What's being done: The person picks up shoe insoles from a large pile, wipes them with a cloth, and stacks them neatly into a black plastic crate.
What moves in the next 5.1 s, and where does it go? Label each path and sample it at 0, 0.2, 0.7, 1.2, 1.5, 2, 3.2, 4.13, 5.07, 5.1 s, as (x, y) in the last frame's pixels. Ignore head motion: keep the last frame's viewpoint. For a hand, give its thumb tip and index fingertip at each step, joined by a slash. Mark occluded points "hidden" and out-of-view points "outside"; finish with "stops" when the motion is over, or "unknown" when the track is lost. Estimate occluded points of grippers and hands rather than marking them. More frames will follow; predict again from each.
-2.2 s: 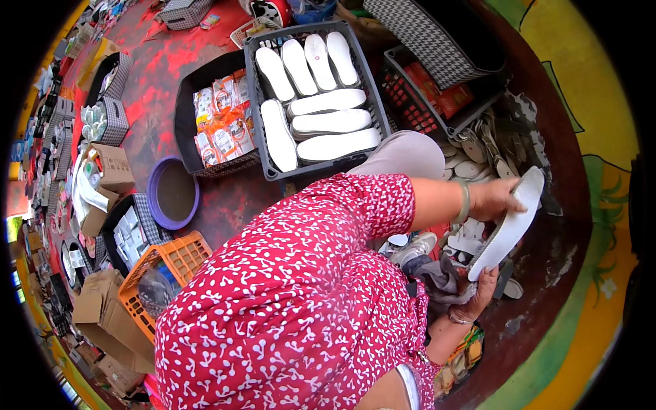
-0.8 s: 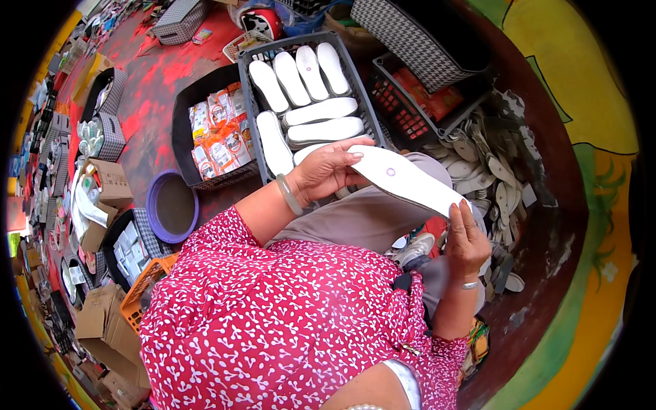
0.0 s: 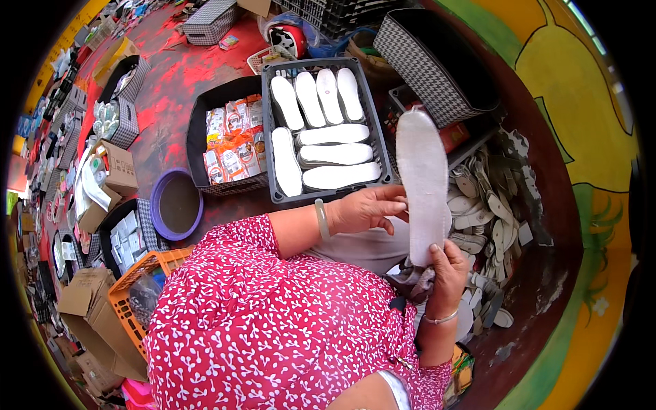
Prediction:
white insole: (423, 184) (410, 186) (316, 107) (291, 100) (288, 103) (288, 100) (322, 110) stops
grey cloth: (413, 279) (410, 278) (426, 277) (425, 295) (424, 293) (435, 300) (453, 313) (480, 324) (493, 342) (493, 342)
left hand: (400, 204)/(416, 198) (398, 202)/(411, 198) (317, 117)/(319, 113) (286, 109)/(290, 106) (279, 112)/(278, 110) (303, 113)/(286, 94) (302, 132)/(295, 97) (516, 256)/(517, 249) (490, 285)/(496, 279) (490, 285)/(496, 280)
right hand: (433, 247)/(430, 238) (423, 238)/(416, 232) (450, 240)/(445, 231) (452, 264)/(447, 260) (452, 261)/(446, 260) (461, 268)/(456, 266) (487, 297)/(480, 292) (505, 302)/(498, 298) (499, 323)/(504, 326) (502, 322)/(508, 326)

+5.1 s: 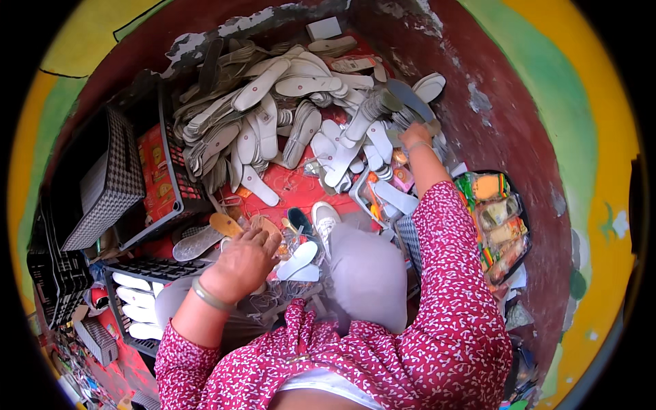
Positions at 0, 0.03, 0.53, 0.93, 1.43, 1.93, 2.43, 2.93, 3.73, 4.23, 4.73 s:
grey cloth: (416, 177) (418, 174) (439, 139) (449, 170) (266, 315) (246, 288) (267, 276) (285, 266) hidden hidden hidden
stack of white insoles: hidden hidden hidden (423, 110) (180, 255) (174, 289) (232, 280) (229, 272) (243, 272) (258, 266) (265, 271)
thin tie band: hidden hidden hidden hidden hidden (152, 270) (220, 250) (218, 225) (240, 228) (249, 247) (267, 231)
left hand: (275, 258)/(276, 234) (276, 258)/(278, 233) (281, 251)/(282, 228) (278, 248)/(276, 228) (145, 277)/(192, 207) (166, 299)/(191, 269) (216, 268)/(240, 247) (202, 250)/(226, 241) (226, 262)/(242, 239) (265, 254)/(254, 236) (275, 267)/(263, 242)
right hand: (403, 136)/(414, 125) (403, 131)/(417, 118) (407, 118)/(412, 119) (467, 123)/(459, 122) (256, 294)/(232, 280) (222, 259)/(212, 246) (245, 245)/(243, 240) (250, 238)/(247, 226) (260, 222)/(258, 210) (259, 250)/(260, 242) (277, 220)/(283, 212)

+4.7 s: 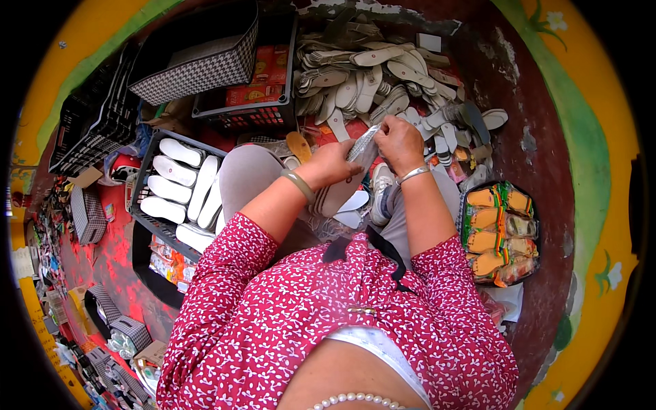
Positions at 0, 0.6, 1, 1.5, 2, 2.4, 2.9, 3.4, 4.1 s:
grey cloth: hidden hidden (390, 155) (407, 165) (374, 189) (363, 178) (377, 175) (383, 187) (399, 163)
stack of white insoles: (346, 171) (345, 153) (346, 161) (337, 136) (282, 99) (289, 98) (330, 112) (345, 121) (349, 173)
thin tie band: (367, 138) (357, 106) (368, 113) (376, 136) hidden hidden hidden hidden hidden
left hand: (360, 168)/(354, 150) (349, 130)/(356, 125) (354, 141)/(361, 139) (332, 123)/(348, 116) (239, 88)/(263, 69) (253, 86)/(288, 69) (321, 98)/(328, 90) (315, 96)/(338, 90) (367, 157)/(371, 156)
right hand: (381, 131)/(385, 130) (374, 125)/(375, 118) (389, 120)/(388, 124) (398, 131)/(395, 129) (361, 140)/(349, 129) (355, 136)/(342, 118) (357, 131)/(350, 124) (359, 131)/(342, 129) (395, 108)/(381, 105)

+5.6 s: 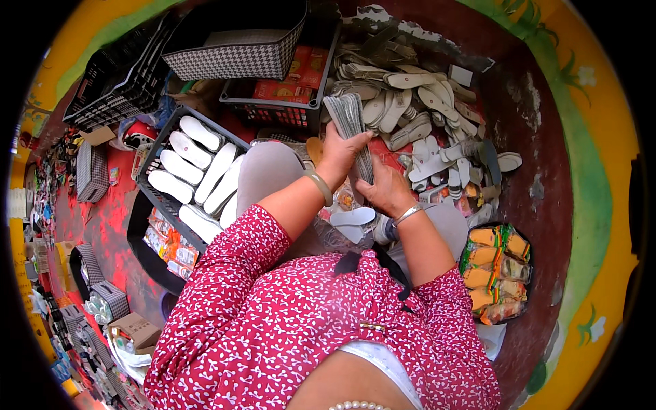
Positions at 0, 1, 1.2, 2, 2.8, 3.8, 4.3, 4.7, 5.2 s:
grey cloth: (363, 190) (389, 209) (395, 201) (399, 203) (395, 205) (414, 209) (467, 241) (479, 307) (454, 298)
stack of white insoles: (352, 136) (371, 133) (364, 128) (377, 141) (377, 142) (398, 147) (508, 203) (515, 274) (481, 266)
white insole with grey underside: hidden hidden hidden hidden hidden (362, 138) (339, 122) (349, 138) (366, 152)
left hand: (368, 132)/(353, 121) (352, 107)/(385, 117) (352, 109)/(375, 117) (374, 134)/(381, 132) (374, 139)/(379, 132) (364, 137)/(372, 130) (343, 124)/(353, 113) (354, 135)/(363, 127) (370, 148)/(376, 136)
right hand: (360, 182)/(371, 158) (389, 161)/(369, 154) (379, 160)/(373, 146) (380, 164)/(374, 154) (373, 168)/(374, 153) (404, 168)/(399, 162) (521, 232)/(503, 212) (512, 283)/(507, 281) (479, 278)/(476, 275)

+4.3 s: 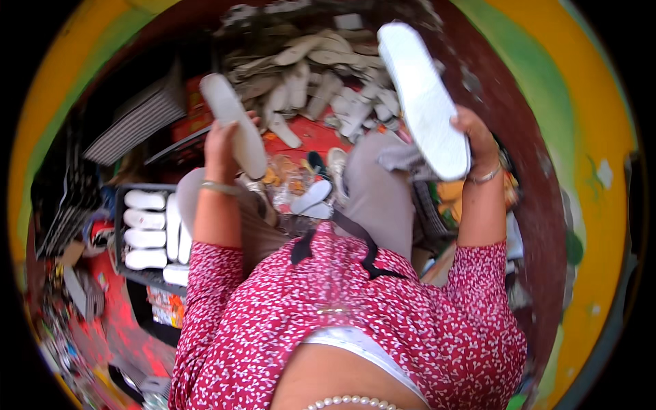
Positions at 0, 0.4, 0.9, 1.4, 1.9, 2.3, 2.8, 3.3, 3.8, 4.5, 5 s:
grey cloth: (405, 161) (472, 217) (445, 221) (414, 151) (353, 137) (348, 130) (334, 139) (335, 143) (329, 136) (318, 152) (317, 141)
stack of white insoles: (423, 100) (490, 167) (454, 178) (454, 184) stops
white insole with grey underside: (234, 125) (250, 133) (268, 136) (287, 139) (295, 150) (292, 101) (276, 106) (267, 108) (272, 102) (252, 90) (108, 219)
left hand: (236, 125)/(243, 111) (250, 128)/(257, 116) (269, 131)/(272, 117) (286, 143)/(293, 125) (287, 153)/(293, 137) (226, 104)/(237, 92) (230, 115)/(223, 98) (217, 111)/(223, 103) (218, 110)/(225, 99) (253, 109)/(254, 97) (114, 225)/(110, 215)
right hand: (455, 120)/(427, 113) (491, 178)/(486, 178) (458, 190)/(454, 189) (418, 117)/(411, 107) (324, 104)/(322, 111) (350, 79)/(341, 85) (340, 83)/(329, 94) (329, 94)/(323, 103) (335, 89)/(328, 94) (302, 113)/(305, 125) (315, 97)/(311, 110)

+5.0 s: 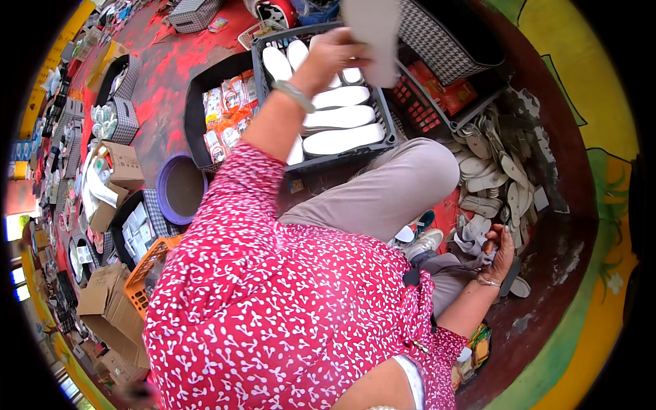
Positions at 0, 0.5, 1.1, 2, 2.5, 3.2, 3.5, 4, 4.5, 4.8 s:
grey cloth: (473, 238) (468, 240) (465, 242) (459, 247) (453, 252) (455, 252) (455, 249) (451, 252) (477, 245) (478, 321)
white insole with grey underside: (373, 36) (273, 71) (297, 61) (335, 96) (331, 100) (331, 98) (336, 96) (335, 100) (327, 90) (327, 90)
left hand: (368, 46)/(373, 36) (269, 78)/(269, 75) (285, 67)/(286, 62) (320, 90)/(325, 88) (300, 78)/(301, 76) (298, 111)/(294, 103) (329, 105)/(323, 102) (348, 102)/(337, 99) (318, 96)/(316, 93) (341, 95)/(336, 100)
right hand: (508, 229)/(496, 227) (500, 226)/(488, 226) (491, 225)/(481, 226) (476, 220)/(467, 224) (475, 220)/(466, 223) (474, 220)/(465, 222) (473, 219)/(464, 222) (470, 218)/(461, 221) (515, 236)/(502, 229) (508, 337)/(505, 328)

